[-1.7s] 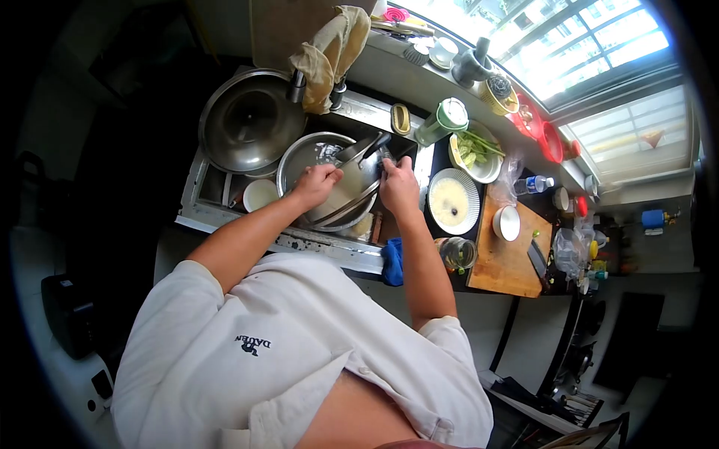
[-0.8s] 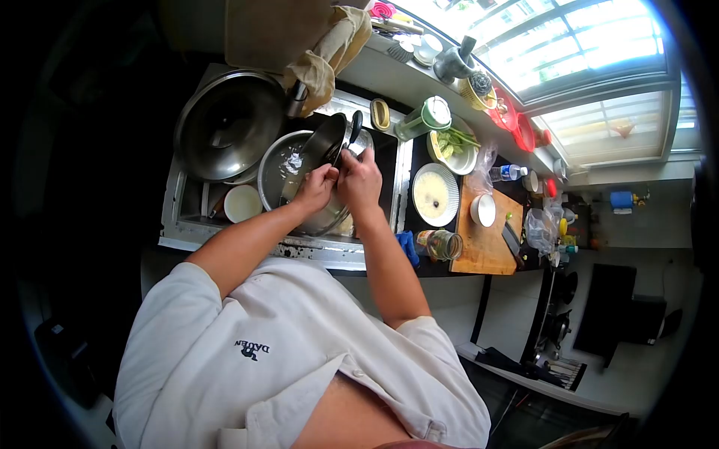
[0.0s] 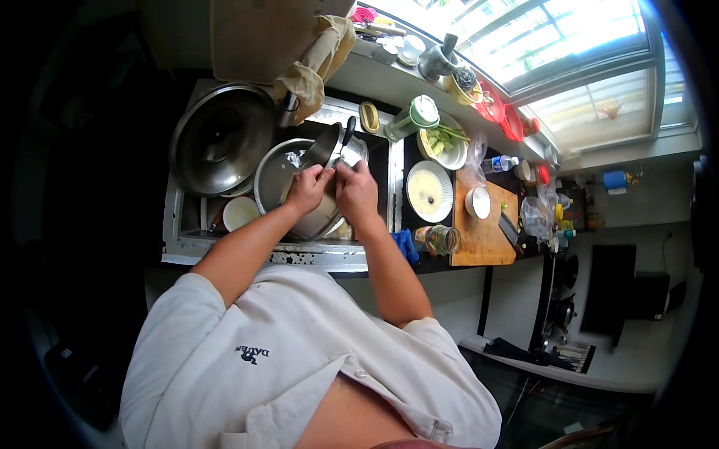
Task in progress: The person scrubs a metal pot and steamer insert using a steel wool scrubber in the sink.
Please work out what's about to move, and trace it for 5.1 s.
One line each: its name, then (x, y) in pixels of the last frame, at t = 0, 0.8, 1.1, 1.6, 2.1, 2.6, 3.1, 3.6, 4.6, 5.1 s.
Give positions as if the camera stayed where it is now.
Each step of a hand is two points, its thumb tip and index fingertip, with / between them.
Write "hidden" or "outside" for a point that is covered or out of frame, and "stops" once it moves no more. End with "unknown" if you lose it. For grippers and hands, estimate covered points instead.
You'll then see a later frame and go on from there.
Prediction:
steel wool scrubber: hidden (351, 157) (357, 145) (342, 167) (342, 165) (359, 146) (349, 149) (338, 169) (353, 153) (346, 163)
right hand: (339, 175)/(339, 172) (344, 170)/(346, 163) (349, 157)/(349, 152) (339, 181)/(342, 172) (339, 178)/(342, 167) (354, 157)/(354, 151) (344, 162)/(345, 156) (333, 186)/(335, 174) (351, 160)/(354, 154) (349, 178)/(353, 172)

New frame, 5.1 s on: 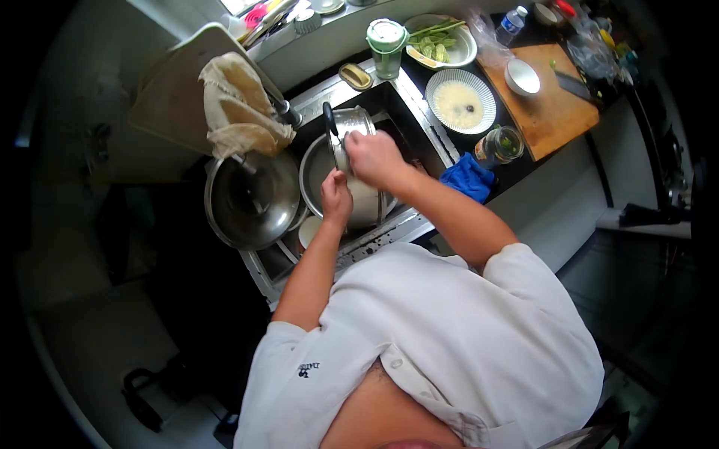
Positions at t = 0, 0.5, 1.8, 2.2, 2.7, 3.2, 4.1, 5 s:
steel steamer pot with black handles: (357, 168) (350, 165) (344, 173) (337, 175) (354, 169) (351, 167) (346, 162) (342, 169)
steel wool scrubber: (342, 147) (341, 163) (342, 132) (359, 160) hidden hidden (382, 146) hidden
left hand: (340, 170)/(347, 182) (331, 173)/(338, 175) (327, 146)/(335, 163) (317, 204)/(324, 211) (340, 160)/(333, 178) (329, 152)/(324, 170) (317, 149)/(317, 166) (320, 153)/(320, 169)
right hand: (354, 157)/(355, 150) (344, 177)/(338, 159) (342, 136)/(336, 128) (337, 130)/(333, 124) (368, 130)/(371, 134) (363, 128)/(367, 134) (359, 113)/(360, 113) (350, 123)/(352, 126)

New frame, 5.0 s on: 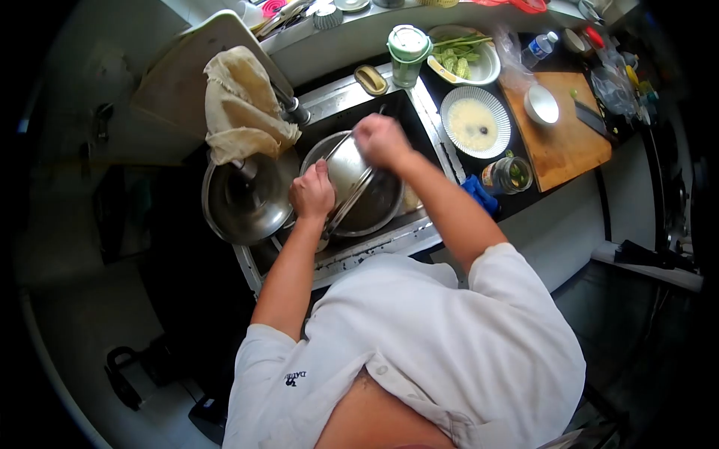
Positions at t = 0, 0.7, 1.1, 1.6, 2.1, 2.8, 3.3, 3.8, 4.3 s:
steel wool scrubber: hidden (392, 171) (391, 166) (392, 137) (389, 137) (380, 153) (380, 149) (405, 156) (404, 159)
left hand: (323, 161)/(322, 175) (306, 203)/(306, 211) (314, 177)/(314, 193) (307, 183)/(308, 195) (314, 183)/(314, 198) (311, 180)/(312, 195) (306, 185)/(307, 195) (302, 187)/(300, 204) (312, 183)/(309, 200)
right hand: (358, 134)/(360, 136) (370, 129)/(374, 133) (365, 127)/(371, 128) (391, 133)/(393, 135) (387, 136)/(392, 143) (381, 154)/(382, 152) (389, 157)/(381, 152) (401, 145)/(397, 142) (400, 146)/(398, 143)

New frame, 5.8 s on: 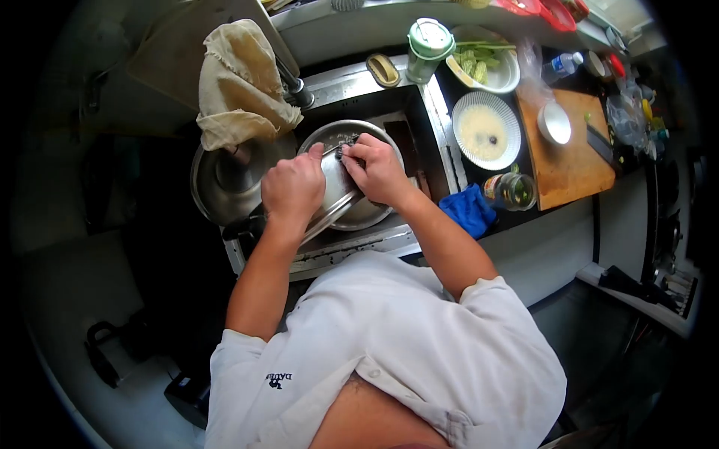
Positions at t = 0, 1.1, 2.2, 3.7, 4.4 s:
steel steamer pot with black handles: (321, 193) (353, 176) (353, 179) (369, 176) (367, 183)
steel wool scrubber: (346, 149) hidden hidden (416, 175) (390, 174)
left hand: (320, 144)/(310, 169) (324, 170)/(313, 176) (324, 172)/(315, 177) (346, 202)/(326, 180) (347, 202)/(332, 180)
right hand: (345, 156)/(347, 154) (389, 135)/(389, 138) (381, 128)/(383, 130) (407, 143)/(407, 146) (393, 182)/(395, 180)

